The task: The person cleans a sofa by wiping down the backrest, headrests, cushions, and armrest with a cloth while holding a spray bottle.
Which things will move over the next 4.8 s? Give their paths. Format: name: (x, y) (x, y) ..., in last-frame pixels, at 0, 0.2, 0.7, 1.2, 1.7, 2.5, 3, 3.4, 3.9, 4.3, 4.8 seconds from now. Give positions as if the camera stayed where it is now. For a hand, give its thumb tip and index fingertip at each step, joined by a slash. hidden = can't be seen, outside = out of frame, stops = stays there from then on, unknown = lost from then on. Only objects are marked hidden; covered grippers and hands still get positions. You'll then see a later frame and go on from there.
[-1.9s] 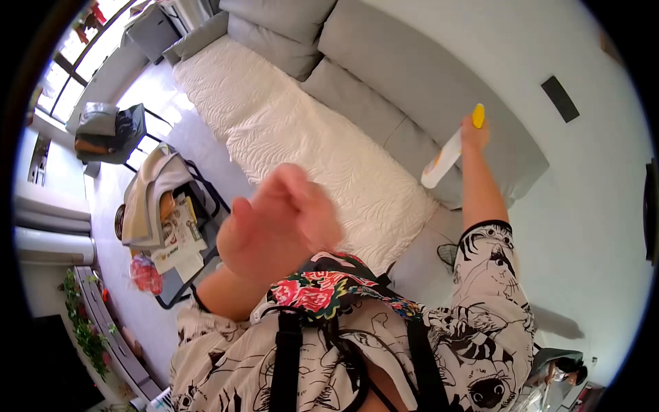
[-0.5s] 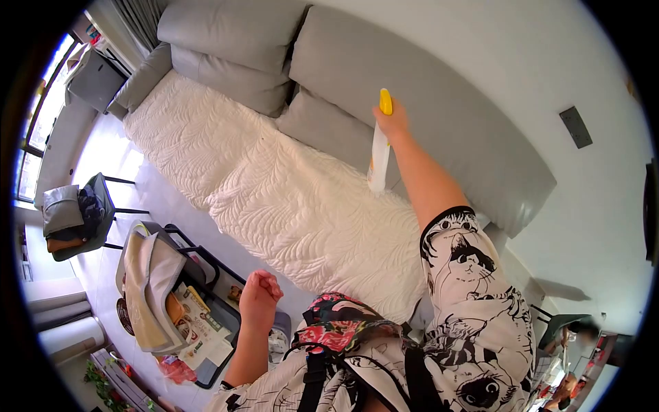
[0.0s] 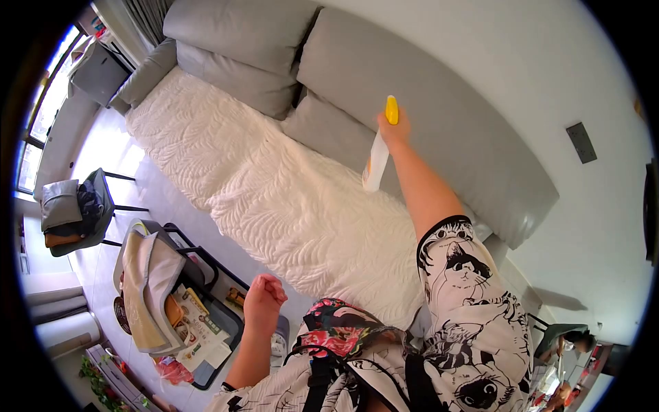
white spray bottle with yellow trigger: (380, 151) (383, 154) (402, 179) (446, 210) (454, 218) (442, 278) (437, 274) (467, 241) (476, 229) (487, 231) (480, 236)
left hand: (258, 277)/(270, 278) (259, 275)/(270, 278) (299, 247)/(304, 248) (298, 243)/(302, 245) (352, 233)/(354, 234) (450, 257)/(460, 253) (433, 251)/(454, 239) (333, 252)/(335, 241) (332, 287)/(332, 279) (340, 296)/(339, 288) (338, 303)/(335, 295)
right hand: (379, 112)/(386, 111) (383, 109)/(389, 108) (426, 143)/(429, 136) (471, 182)/(473, 183) (466, 204)/(472, 197) (451, 281)/(458, 257) (450, 258)/(456, 243) (490, 210)/(491, 212) (502, 204)/(502, 205) (507, 206)/(506, 205) (501, 207)/(501, 207)

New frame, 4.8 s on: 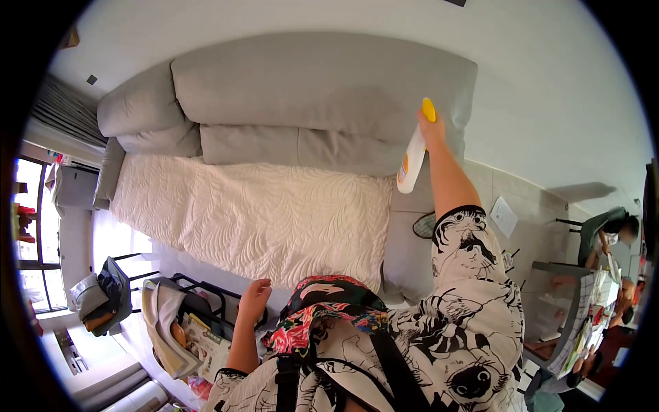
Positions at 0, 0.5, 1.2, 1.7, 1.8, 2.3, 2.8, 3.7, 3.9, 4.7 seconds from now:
white spray bottle with yellow trigger: (415, 153) (409, 148) (398, 151) (413, 180) (423, 193) (452, 294) (462, 292) (462, 296) (458, 312) (462, 286)
gray-green cleaning cloth: (424, 226) (424, 226) (424, 226) (424, 226) (424, 226) (451, 222) (449, 217) (481, 267) (499, 289) (454, 253)
right hand: (421, 109)/(425, 109) (412, 105)/(417, 105) (397, 105)/(401, 105) (423, 145)/(426, 142) (434, 169)/(439, 162) (456, 283)/(464, 274) (475, 287)/(481, 279) (498, 294)/(487, 267) (495, 304)/(483, 277) (468, 264)/(472, 250)

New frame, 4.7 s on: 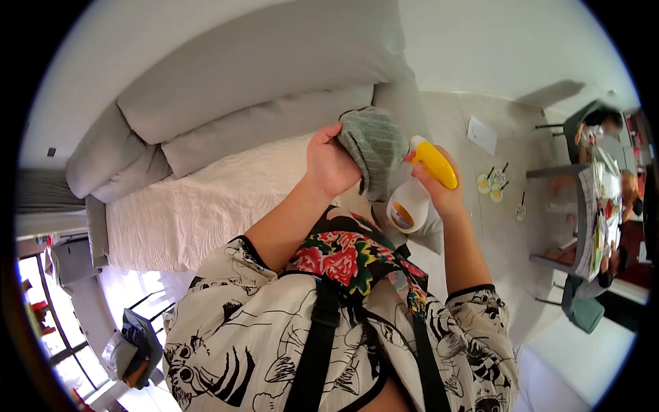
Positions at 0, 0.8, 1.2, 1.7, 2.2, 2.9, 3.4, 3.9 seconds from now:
white spray bottle with yellow trigger: (417, 191) (321, 86) (309, 82) (338, 88) (363, 91) (397, 192) (414, 176) (413, 190)
gray-green cleaning cloth: (373, 146) (232, 117) (227, 85) (253, 31) (260, 41) (375, 35) (353, 33) (314, 52)
left hand: (337, 122)/(370, 111) (220, 126)/(236, 114) (214, 98)/(227, 86) (262, 38)/(268, 29) (268, 52)/(270, 50) (386, 47)/(396, 38) (371, 36)/(378, 25) (324, 59)/(335, 50)
right hand: (413, 163)/(413, 148) (312, 56)/(319, 58) (309, 65)/(314, 58) (347, 64)/(354, 60) (371, 58)/(375, 60) (404, 178)/(413, 170) (429, 170)/(440, 164) (430, 182)/(440, 177)

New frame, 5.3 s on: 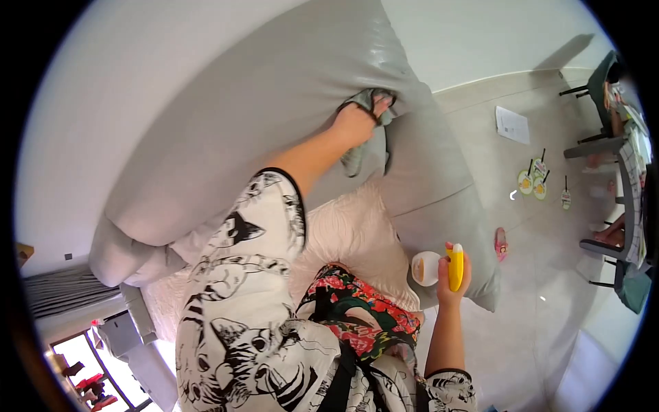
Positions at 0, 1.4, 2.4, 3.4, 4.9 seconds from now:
white spray bottle with yellow trigger: (436, 268) (442, 291) (448, 308) (443, 290) (418, 276)
gray-green cleaning cloth: (366, 124) (381, 116) (342, 129) (320, 27) (238, 47)
left hand: (371, 122)/(382, 102) (372, 116)/(376, 103) (336, 116)/(347, 100) (310, 36)/(319, 30) (229, 66)/(232, 59)
right hand: (444, 259)/(456, 245) (452, 282)/(464, 271) (463, 296)/(477, 287) (458, 279)/(470, 267) (435, 262)/(447, 246)

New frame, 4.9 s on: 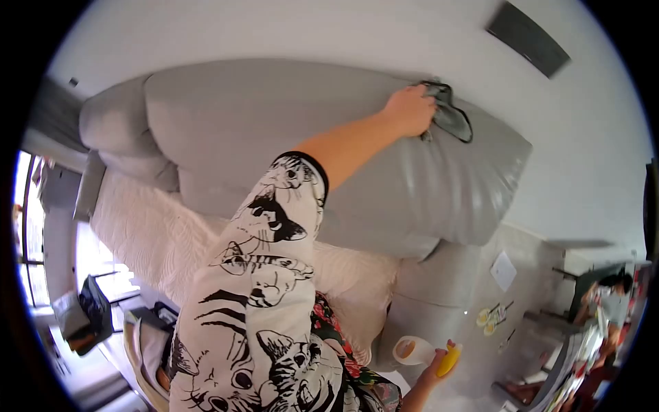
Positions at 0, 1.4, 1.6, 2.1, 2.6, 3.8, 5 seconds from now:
white spray bottle with yellow trigger: (423, 353) (387, 287) (386, 293) (364, 282) (395, 331) (418, 398) (399, 398)
gray-green cleaning cloth: (443, 110) (155, 109) (168, 113) (214, 101) (208, 159) (510, 194) (462, 247)
left hand: (424, 116)/(426, 109) (163, 98)/(161, 94) (194, 117)/(189, 110) (211, 112)/(211, 101) (231, 151)/(223, 151) (494, 224)/(499, 216) (467, 263)/(464, 257)
right hand: (441, 350)/(453, 344) (419, 274)/(428, 263) (409, 274)/(417, 262) (392, 261)/(396, 254) (421, 317)/(431, 307) (432, 400)/(441, 397) (408, 404)/(416, 403)

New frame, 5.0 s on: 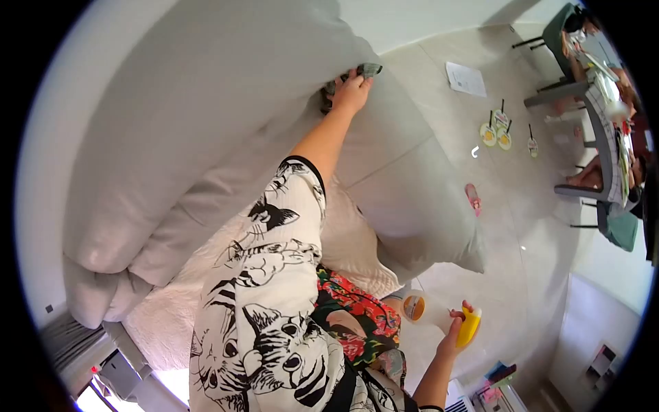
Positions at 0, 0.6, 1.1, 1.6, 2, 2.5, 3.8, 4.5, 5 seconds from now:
white spray bottle with yellow trigger: (438, 315) (452, 305) (439, 306) (472, 310) (519, 291) (534, 283) (559, 174) (519, 77) (491, 59)
gray-green cleaning cloth: (350, 82) (364, 77) (399, 98) (414, 112) (450, 200) (410, 301) (410, 209) (389, 114) (340, 61)
left hand: (373, 92)/(367, 90) (358, 63)/(352, 51) (412, 113)/(410, 112) (414, 123)/(412, 118) (459, 216)/(457, 204) (391, 294)/(396, 292) (418, 207)/(407, 213) (404, 125)/(398, 117) (356, 76)/(349, 74)
right hand: (455, 317)/(467, 304) (467, 313)/(476, 305) (456, 307)/(463, 299) (489, 312)/(495, 305) (521, 286)/(524, 277) (541, 277)/(544, 263) (563, 163)/(560, 153) (520, 78)/(514, 70) (495, 66)/(489, 56)

